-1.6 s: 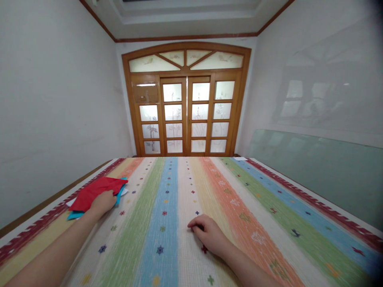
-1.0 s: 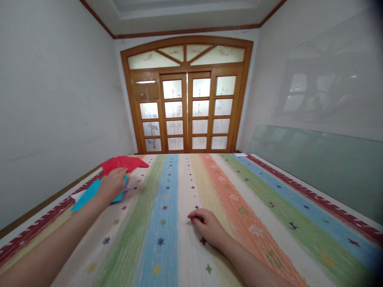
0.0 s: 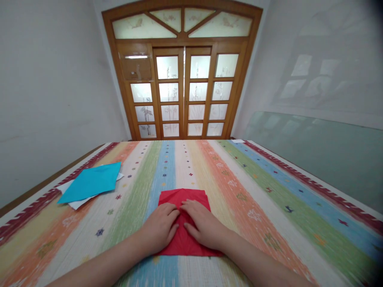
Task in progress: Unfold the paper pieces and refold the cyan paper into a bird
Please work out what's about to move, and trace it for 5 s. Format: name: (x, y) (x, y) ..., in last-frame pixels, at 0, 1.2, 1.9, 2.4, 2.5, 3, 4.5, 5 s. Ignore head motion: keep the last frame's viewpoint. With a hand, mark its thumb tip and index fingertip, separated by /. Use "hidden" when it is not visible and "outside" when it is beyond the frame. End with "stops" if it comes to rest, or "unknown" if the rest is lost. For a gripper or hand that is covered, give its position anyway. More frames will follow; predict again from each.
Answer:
red paper sheet: (184, 219) (185, 221) (183, 227) (183, 224) (183, 226) (180, 238) stops
left hand: (177, 225)/(183, 215) (173, 226)/(179, 207) (177, 239)/(178, 238) (177, 240)/(178, 242) (176, 235)/(178, 237) (174, 228)/(179, 217) (170, 238)/(186, 229) (171, 238)/(187, 231)
right hand: (187, 225)/(179, 209) (201, 201)/(204, 190) (201, 196)/(202, 188) (200, 200)/(197, 190) (199, 202)/(196, 190) (194, 209)/(194, 184) (192, 206)/(192, 187) (194, 204)/(194, 184)

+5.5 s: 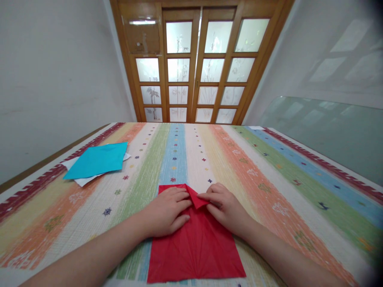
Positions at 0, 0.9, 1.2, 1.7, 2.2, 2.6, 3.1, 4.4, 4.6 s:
red paper sheet: (194, 231) (193, 231) (193, 232) (193, 231) (193, 231) (192, 234) (205, 235) (210, 202) (206, 196)
left hand: (188, 217)/(196, 206) (184, 206)/(192, 195) (184, 207)/(191, 193) (183, 206)/(190, 190) (183, 207)/(191, 191) (184, 205)/(189, 192) (180, 204)/(179, 206) (184, 201)/(178, 205) (186, 206)/(183, 207)
right hand: (207, 201)/(196, 197) (208, 209)/(195, 207) (206, 216)/(196, 207) (209, 210)/(213, 219) (212, 203)/(211, 208) (205, 211)/(197, 208) (212, 200)/(204, 197) (204, 236)/(184, 231) (211, 224)/(193, 226)

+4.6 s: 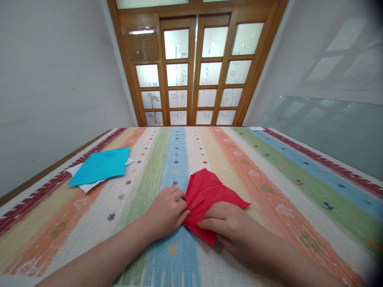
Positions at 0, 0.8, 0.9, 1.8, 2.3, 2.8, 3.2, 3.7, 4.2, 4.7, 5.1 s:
red paper sheet: (208, 199) (205, 192) (204, 192) (205, 194) (205, 194) (205, 193) (207, 194) (208, 197) (211, 196) (214, 202) (222, 217)
left hand: (189, 210)/(186, 211) (193, 224)/(199, 214) (193, 222)/(199, 213) (193, 224)/(201, 213) (191, 225)/(204, 220) (192, 229)/(204, 221) (193, 230)/(203, 222) (191, 222)/(199, 219) (188, 219)/(196, 217) stops
right hand: (214, 227)/(196, 230) (211, 209)/(205, 206) (210, 204)/(207, 203) (211, 204)/(217, 210) (212, 205)/(218, 211) (212, 213)/(214, 216) (216, 220)/(212, 228) (222, 221)/(225, 229) (216, 229)/(222, 232) (237, 245)/(236, 248) (222, 203)/(220, 207)

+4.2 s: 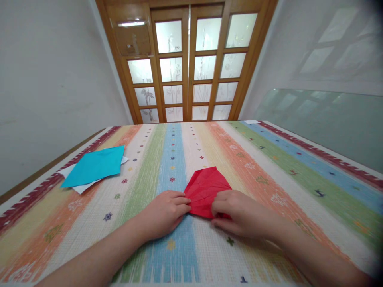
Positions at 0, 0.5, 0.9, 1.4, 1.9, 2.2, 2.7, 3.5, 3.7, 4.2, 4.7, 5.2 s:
red paper sheet: (208, 191) (211, 197) (219, 210) (216, 250) (209, 239) (211, 238) (213, 241) (216, 240) (221, 225) (219, 222) (222, 219) (225, 216)
left hand: (186, 214)/(194, 212) (185, 214)/(193, 212) (186, 213)/(192, 213) (185, 213)/(189, 216) (178, 201)/(185, 202) (185, 207)/(194, 203) (189, 212)/(193, 210) (190, 215)/(194, 209) (192, 220)/(196, 211) (193, 231)/(200, 206) (192, 221)/(194, 212) (192, 221)/(194, 212)
right hand: (214, 222)/(219, 225) (234, 237)/(233, 239) (219, 197)/(217, 200) (211, 207)/(209, 204) (215, 204)/(214, 206) (215, 199)/(212, 201) (211, 207)/(206, 211) (208, 213)/(205, 217) (212, 205)/(206, 210) (207, 204)/(196, 201) (214, 204)/(207, 194) (222, 191)/(224, 191)

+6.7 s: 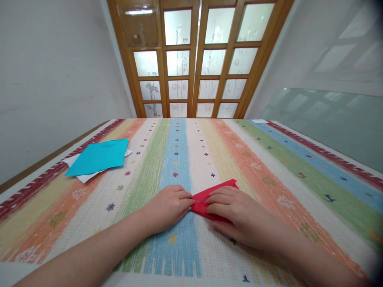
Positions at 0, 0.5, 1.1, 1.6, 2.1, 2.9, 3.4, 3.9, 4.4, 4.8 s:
red paper sheet: (219, 200) (219, 201) (222, 200) (221, 201) (220, 201) (220, 202) (225, 208) (229, 208) stops
left hand: (194, 209)/(197, 206) (193, 210)/(200, 207) (196, 226)/(204, 219) (191, 222)/(186, 220) (181, 218)/(175, 217) (194, 228)/(204, 214) stops
right hand: (211, 220)/(204, 217) (211, 212)/(204, 216) (206, 215)/(197, 196) (204, 214)/(198, 192) unknown

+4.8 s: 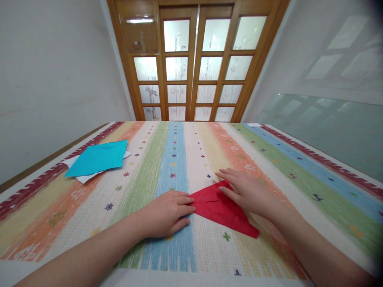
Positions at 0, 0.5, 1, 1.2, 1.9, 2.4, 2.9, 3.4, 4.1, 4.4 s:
red paper sheet: (221, 207) (217, 202) (212, 205) (212, 206) (219, 223) (218, 226) (218, 227) (219, 228) (222, 232) (222, 235)
left hand: (190, 222)/(198, 213) (191, 221)/(199, 214) (187, 206)/(190, 206) (186, 206)/(189, 208) (187, 205)/(188, 207) (186, 204)/(190, 201) (188, 204)/(189, 207) (187, 205)/(189, 206) (189, 209)/(190, 201) (189, 208)/(191, 203)
right hand: (221, 191)/(215, 178) (199, 205)/(192, 191) (204, 198)/(197, 192) (205, 198)/(199, 194) (204, 203)/(201, 199) (204, 203)/(200, 205) (204, 203)/(197, 199) (205, 204)/(198, 201) stops

